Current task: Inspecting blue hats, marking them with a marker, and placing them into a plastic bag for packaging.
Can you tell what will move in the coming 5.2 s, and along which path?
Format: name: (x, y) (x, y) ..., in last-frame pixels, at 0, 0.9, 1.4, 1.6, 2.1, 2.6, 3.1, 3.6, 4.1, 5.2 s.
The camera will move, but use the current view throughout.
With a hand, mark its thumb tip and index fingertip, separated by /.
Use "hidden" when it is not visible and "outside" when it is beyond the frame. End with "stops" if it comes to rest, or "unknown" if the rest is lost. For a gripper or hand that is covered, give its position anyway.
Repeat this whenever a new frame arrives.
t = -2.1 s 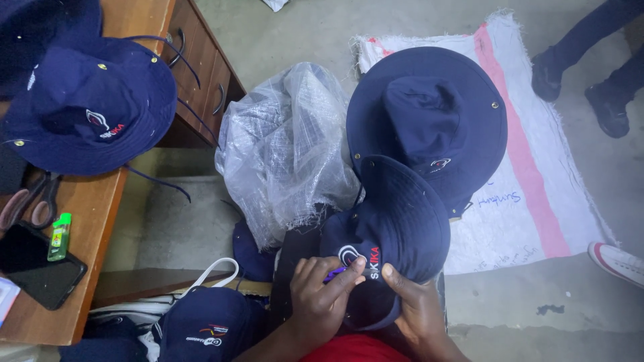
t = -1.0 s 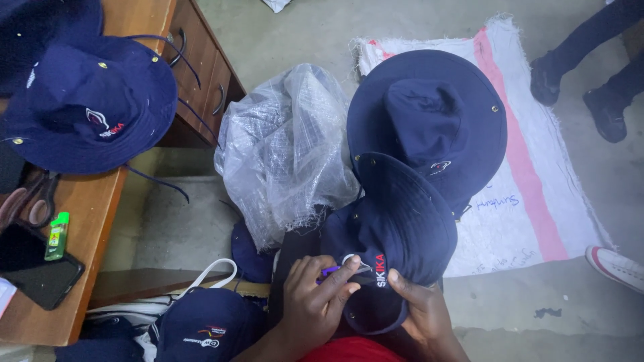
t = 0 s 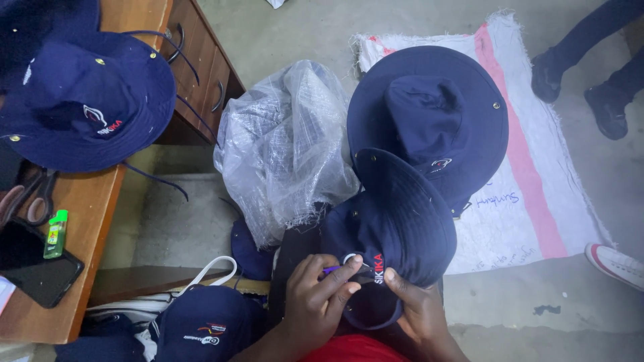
left hand: (354, 284)/(359, 258) (356, 284)/(361, 260) (355, 285)/(362, 261) (356, 285)/(363, 261) (357, 284)/(363, 262) (357, 285)/(362, 260) (360, 285)/(361, 263) (361, 275)/(361, 263) (362, 272)/(363, 263) (345, 352)/(374, 353)
right hand: (385, 272)/(386, 241) (386, 273)/(383, 244) (388, 275)/(386, 245) (388, 275)/(384, 244) (388, 275)/(384, 247) (387, 275)/(386, 245) (386, 276)/(393, 245) (386, 274)/(390, 247) (386, 273)/(386, 246) (371, 280)/(378, 241)

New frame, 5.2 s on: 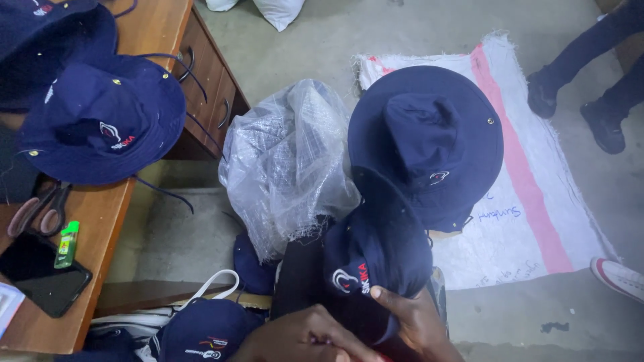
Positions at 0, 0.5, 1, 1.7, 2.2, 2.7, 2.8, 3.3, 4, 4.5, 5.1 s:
navy bucket hat with logo: (379, 253) (372, 256) (380, 252) (384, 250) (383, 250) (381, 251) (383, 250) (372, 200) (414, 147) (418, 147) (431, 143)
purple thread snips: hidden (342, 293) (356, 288) (357, 287) hidden hidden hidden hidden (326, 258) hidden hidden
translucent plastic bag: (289, 166) (289, 166) (289, 166) (289, 166) (289, 166) (289, 166) (289, 166) (289, 166) (289, 166) (289, 166) (270, 113)
left hand: (347, 355)/(376, 359) (359, 298)/(356, 258) (362, 297)/(361, 270) (364, 297)/(365, 269) (360, 286)/(365, 269) (359, 284)/(364, 270) (361, 284)/(366, 270) (327, 324)/(332, 281) (344, 246)/(355, 243) (345, 244)/(347, 236) (304, 163)/(311, 162)
right hand: (372, 288)/(378, 251) (372, 282)/(374, 248) (375, 284)/(389, 247) (375, 282)/(390, 246) (374, 283)/(388, 252) (372, 283)/(391, 248) (375, 284)/(388, 251) (412, 240)/(410, 228) (466, 200)/(489, 196) (390, 151)/(413, 118) (327, 177)/(323, 180)

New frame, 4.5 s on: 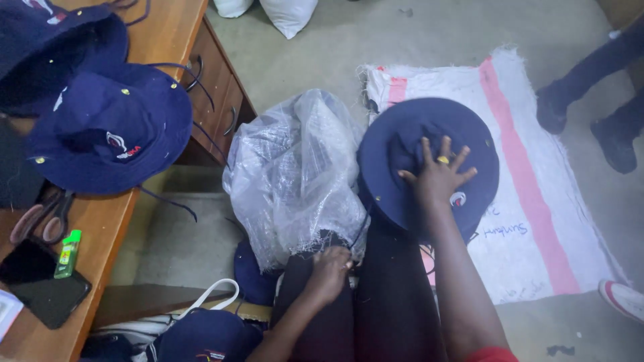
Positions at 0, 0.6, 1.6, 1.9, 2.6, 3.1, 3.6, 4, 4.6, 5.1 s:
navy bucket hat with logo: (428, 168) (442, 168) stops
navy bucket hat with logo: hidden hidden hidden hidden (332, 206) (357, 279) (367, 298) (405, 257) (356, 272) (361, 268)
purple thread snips: hidden hidden hidden hidden (304, 212) (327, 304) (281, 312) (279, 289) (276, 263) hidden
translucent plastic bag: (295, 176) (283, 141) (296, 149) (295, 148) (295, 147) (310, 187) (302, 191) stops
left hand: (349, 263)/(351, 255) (311, 179)/(318, 178) (320, 179)/(323, 179) (316, 177)/(321, 178) (315, 198)/(321, 197) (349, 292)/(354, 287) (303, 308)/(330, 285) (247, 271)/(257, 268) (289, 257)/(286, 249) (288, 277)/(285, 282)
right hand: (399, 172)/(424, 139) (334, 196)/(329, 198) (340, 194)/(345, 180) (336, 193)/(339, 195) (340, 182)/(340, 196) (395, 297)/(394, 253) (416, 270)/(406, 260) (471, 258)/(460, 254) (428, 303)/(424, 305) (373, 283)/(363, 272)

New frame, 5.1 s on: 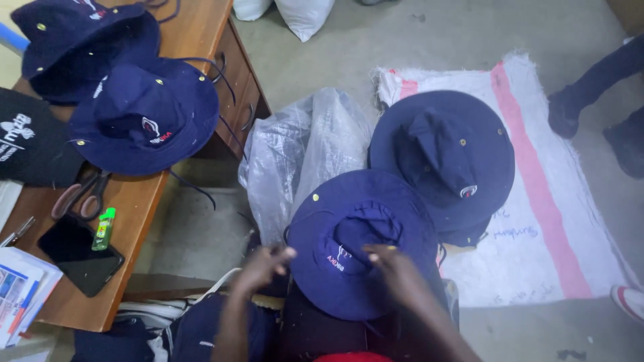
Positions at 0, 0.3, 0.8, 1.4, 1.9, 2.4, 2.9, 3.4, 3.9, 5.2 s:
navy bucket hat with logo: (362, 244) (364, 264) (375, 253) (378, 269) (389, 267) (393, 265) stops
purple thread snips: hidden hidden hidden hidden (340, 269) (354, 274) stops
left hand: (294, 250)/(291, 257) (327, 247)/(323, 255) (423, 293)/(446, 282) (353, 235)/(355, 219) (350, 272)/(354, 239) (369, 288)/(376, 264) (370, 287)/(378, 271) (366, 286)/(378, 271) (371, 287)/(382, 271) (368, 283)/(376, 271)
right hand: (373, 257)/(364, 249) (335, 289)/(345, 300) (392, 311)/(367, 307) (391, 286)/(382, 259) (401, 272)/(388, 262) (403, 269)/(400, 247) (402, 272)/(405, 247) (401, 271)/(403, 249) (400, 272)/(400, 251) (395, 275)/(397, 252)

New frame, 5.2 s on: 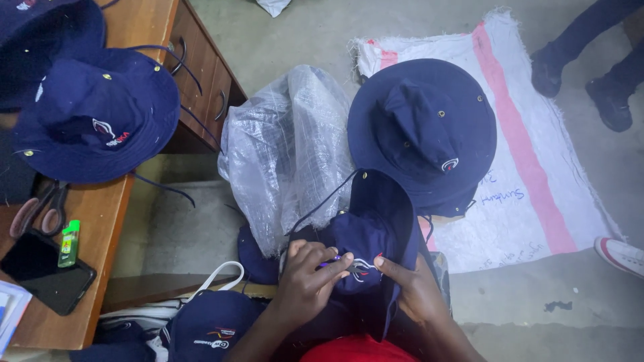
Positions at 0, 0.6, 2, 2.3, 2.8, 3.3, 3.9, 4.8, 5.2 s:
purple thread snips: (336, 262) (339, 262) (328, 263) (323, 251) (333, 264) stops
left hand: (346, 270)/(352, 258) (350, 271)/(357, 258) (346, 270)/(348, 253) (341, 259)/(343, 243) (342, 275)/(346, 259) stops
right hand: (374, 259)/(376, 234) (372, 256)/(375, 235) (375, 262)/(364, 243) (376, 261)/(364, 237) (380, 259)/(374, 237) (380, 258)/(372, 237) (380, 263)/(373, 244) (379, 261)/(372, 245) (377, 264)/(367, 245)

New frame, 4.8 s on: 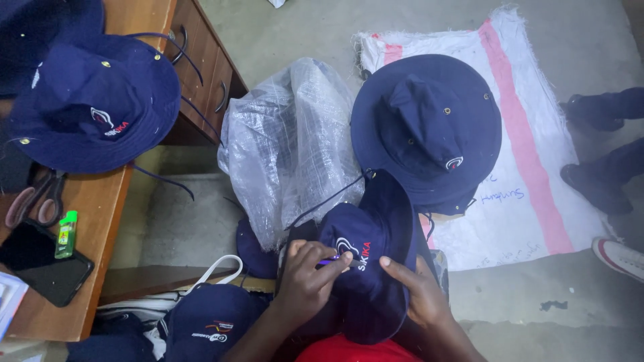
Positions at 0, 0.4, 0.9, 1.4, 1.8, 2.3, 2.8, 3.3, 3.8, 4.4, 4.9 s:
purple thread snips: (331, 260) (331, 261) (334, 262) (332, 260) (333, 259) (334, 259) (347, 266) (338, 265) stops
left hand: (343, 264)/(351, 255) (346, 266)/(350, 257) (349, 267)/(352, 257) (347, 268)/(351, 255) (350, 266)/(354, 255) (348, 268)/(353, 253) (358, 272)/(359, 257) (354, 267)/(358, 258) (358, 269)/(361, 260) (351, 273)/(354, 256) (349, 275)/(354, 258)

